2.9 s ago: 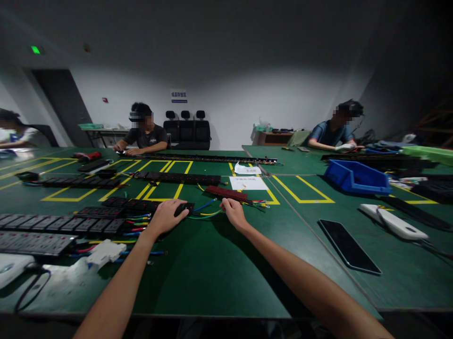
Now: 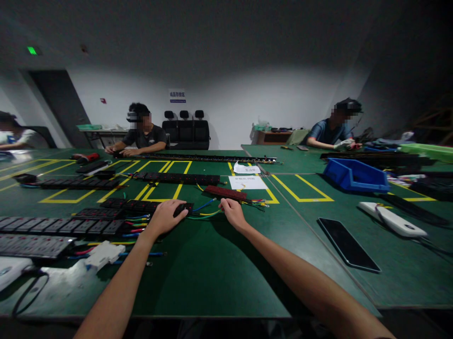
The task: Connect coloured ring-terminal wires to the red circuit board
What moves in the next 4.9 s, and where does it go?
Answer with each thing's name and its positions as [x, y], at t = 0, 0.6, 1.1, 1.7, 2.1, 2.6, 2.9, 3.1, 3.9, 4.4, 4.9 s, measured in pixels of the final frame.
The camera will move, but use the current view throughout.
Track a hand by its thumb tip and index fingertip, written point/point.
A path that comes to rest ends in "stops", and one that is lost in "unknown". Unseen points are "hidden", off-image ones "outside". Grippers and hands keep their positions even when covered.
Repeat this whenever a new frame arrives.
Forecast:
right hand: [223, 199]/[219, 209] [223, 199]/[219, 209] [222, 199]/[219, 209] [222, 199]/[219, 209] [222, 199]/[219, 209] [222, 199]/[219, 210] [222, 199]/[219, 209] [222, 199]/[219, 209] [222, 199]/[219, 210] [222, 196]/[218, 207] [247, 174]/[241, 185]

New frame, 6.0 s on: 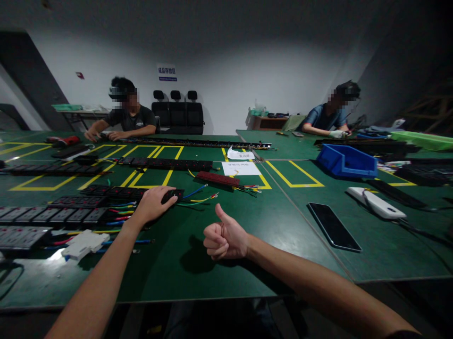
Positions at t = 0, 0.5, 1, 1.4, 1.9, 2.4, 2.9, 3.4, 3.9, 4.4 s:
left hand: [177, 197]/[175, 190] [177, 197]/[175, 190] [177, 197]/[175, 190] [177, 197]/[175, 190] [182, 196]/[180, 186] [214, 200]/[210, 204] [208, 196]/[208, 210] [212, 201]/[212, 207] [212, 204]/[213, 208] [213, 205]/[213, 209]
right hand: [216, 203]/[224, 239] [207, 214]/[219, 233] [210, 211]/[222, 230] [211, 210]/[224, 233] [209, 206]/[216, 232] [206, 209]/[213, 231] [224, 200]/[227, 203] [220, 204]/[220, 202] [223, 204]/[222, 199] [224, 206]/[220, 201]

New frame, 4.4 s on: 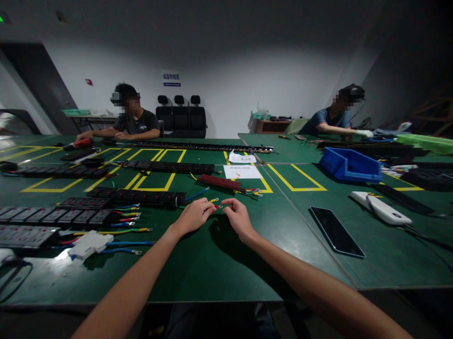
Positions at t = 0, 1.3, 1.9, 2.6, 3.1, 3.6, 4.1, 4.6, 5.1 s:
short green jumper wire with yellow ends: [237, 177] hidden [240, 174] [223, 217] [224, 217] [224, 216] [222, 217] stops
right hand: [225, 209]/[221, 204] [241, 174]/[240, 174] [240, 171]/[240, 172] [223, 212]/[226, 211] [220, 213]/[226, 215] stops

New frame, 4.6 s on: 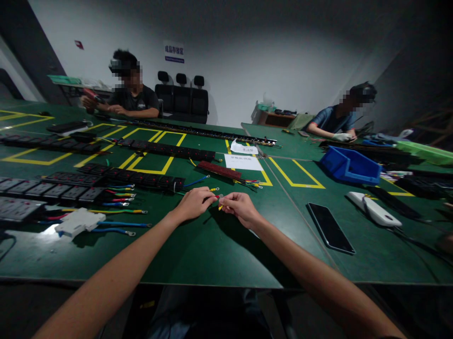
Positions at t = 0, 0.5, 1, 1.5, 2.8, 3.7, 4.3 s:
short green jumper wire with yellow ends: [220, 207] [218, 207] [221, 200] [206, 219] [227, 194] [228, 196] [228, 198]
right hand: [217, 201]/[222, 203] [216, 200]/[222, 201] [218, 198]/[219, 201] [217, 202]/[219, 208] [231, 195]/[229, 189] stops

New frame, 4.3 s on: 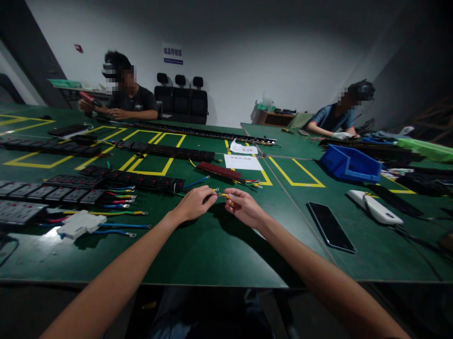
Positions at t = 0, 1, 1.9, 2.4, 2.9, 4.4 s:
short green jumper wire with yellow ends: [228, 199] [227, 199] [227, 202] [230, 209] stops
left hand: [217, 197]/[217, 199] [217, 197]/[218, 199] [217, 199]/[218, 203] [216, 202]/[215, 207] stops
right hand: [227, 196]/[228, 191] [223, 197]/[224, 195] [222, 200]/[223, 198] [223, 202]/[223, 203] stops

